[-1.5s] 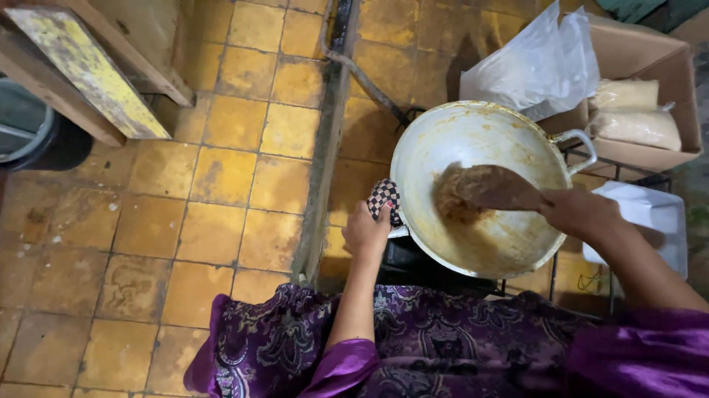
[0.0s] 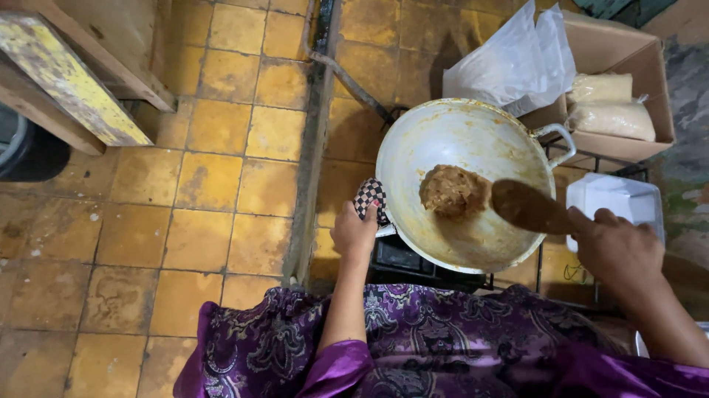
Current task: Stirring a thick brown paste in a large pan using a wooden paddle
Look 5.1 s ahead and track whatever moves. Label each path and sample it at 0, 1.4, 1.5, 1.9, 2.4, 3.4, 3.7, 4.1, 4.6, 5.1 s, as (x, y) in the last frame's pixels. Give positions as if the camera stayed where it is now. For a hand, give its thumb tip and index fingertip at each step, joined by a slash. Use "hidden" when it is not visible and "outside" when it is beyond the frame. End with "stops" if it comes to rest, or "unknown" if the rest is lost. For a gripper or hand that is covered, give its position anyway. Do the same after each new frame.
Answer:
wooden paddle: (571, 221) (564, 228) (567, 225) (581, 241) (564, 244) (482, 125) (462, 121) (503, 179) (535, 198) (526, 230)
right hand: (584, 239)/(572, 210) (573, 240)/(565, 218) (573, 239)/(566, 215) (583, 253)/(573, 228) (569, 256)/(561, 232) (483, 131)/(476, 131) (458, 132)/(458, 136) (514, 188)/(498, 178) (541, 210)/(541, 192) (532, 237)/(530, 224)

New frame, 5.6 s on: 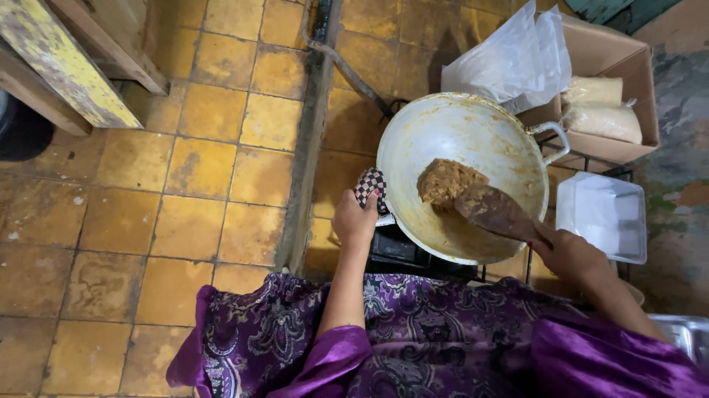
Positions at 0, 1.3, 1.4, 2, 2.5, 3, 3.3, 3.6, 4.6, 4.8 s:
wooden paddle: (534, 234) (553, 229) (557, 229) (537, 221) (525, 236) (547, 223) (543, 227) (546, 220) (577, 283) (583, 291)
right hand: (532, 243)/(534, 221) (562, 240)/(549, 211) (567, 239)/(549, 211) (541, 228)/(530, 204) (531, 245)/(518, 217) (551, 239)/(548, 214) (551, 242)/(545, 220) (551, 236)/(561, 211) (580, 302)/(578, 284) (587, 309)/(586, 291)

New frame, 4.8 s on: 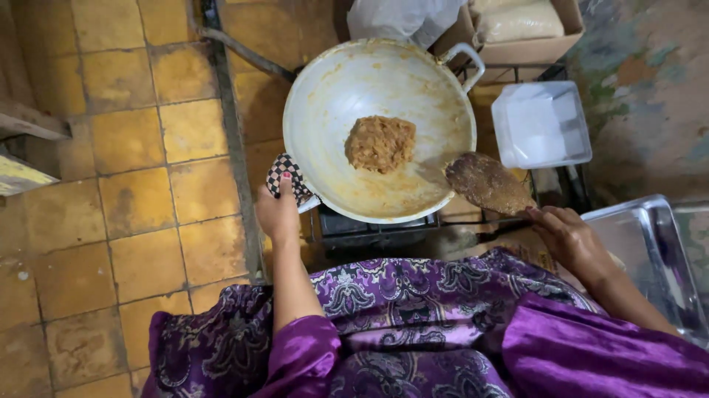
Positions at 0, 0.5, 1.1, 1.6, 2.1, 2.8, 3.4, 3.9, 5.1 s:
wooden paddle: (527, 210) (534, 213) (542, 220) (548, 222) (514, 166) (504, 149) (445, 118) (453, 173) (533, 197)
right hand: (535, 226)/(530, 209) (544, 234)/(535, 214) (551, 239)/(543, 219) (558, 244)/(546, 219) (523, 186)/(520, 165) (522, 144)/(523, 163) (462, 136)/(454, 117) (464, 185)/(458, 165) (548, 212)/(533, 193)

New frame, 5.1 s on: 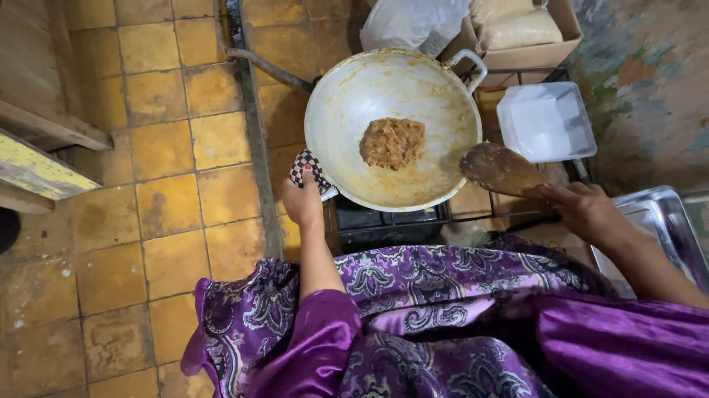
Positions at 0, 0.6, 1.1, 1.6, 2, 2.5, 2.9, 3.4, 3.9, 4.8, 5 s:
wooden paddle: (543, 191) (557, 184) (560, 178) (560, 167) (551, 160) (514, 148) (514, 154) (536, 146) (542, 152) (537, 174) (546, 172)
right hand: (559, 206)/(543, 187) (580, 199)/(553, 182) (589, 188)/(563, 175) (579, 177)/(551, 167) (551, 175)/(536, 164) (515, 168)/(510, 175) (515, 178)/(511, 179) (537, 164)/(540, 163) (550, 170)/(541, 136) (559, 201)/(541, 167) (562, 200)/(549, 162)

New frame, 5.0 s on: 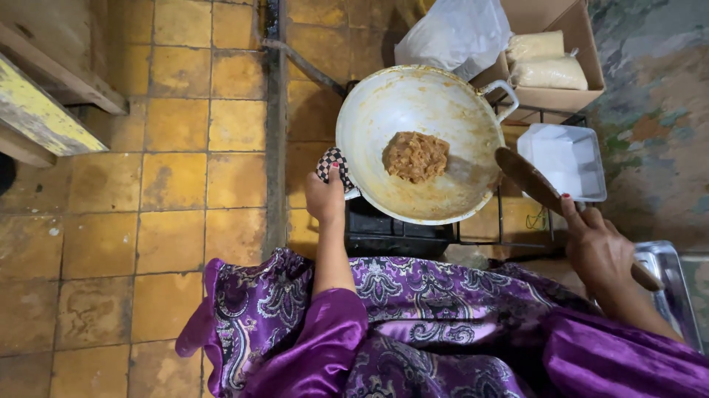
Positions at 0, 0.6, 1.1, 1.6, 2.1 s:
wooden paddle: (563, 207) (549, 214) (575, 216) (572, 200) (576, 169)
right hand: (573, 235)/(567, 197) (574, 248)/(551, 214) (584, 233)/(585, 202) (575, 218)/(580, 188) (584, 188)/(574, 156)

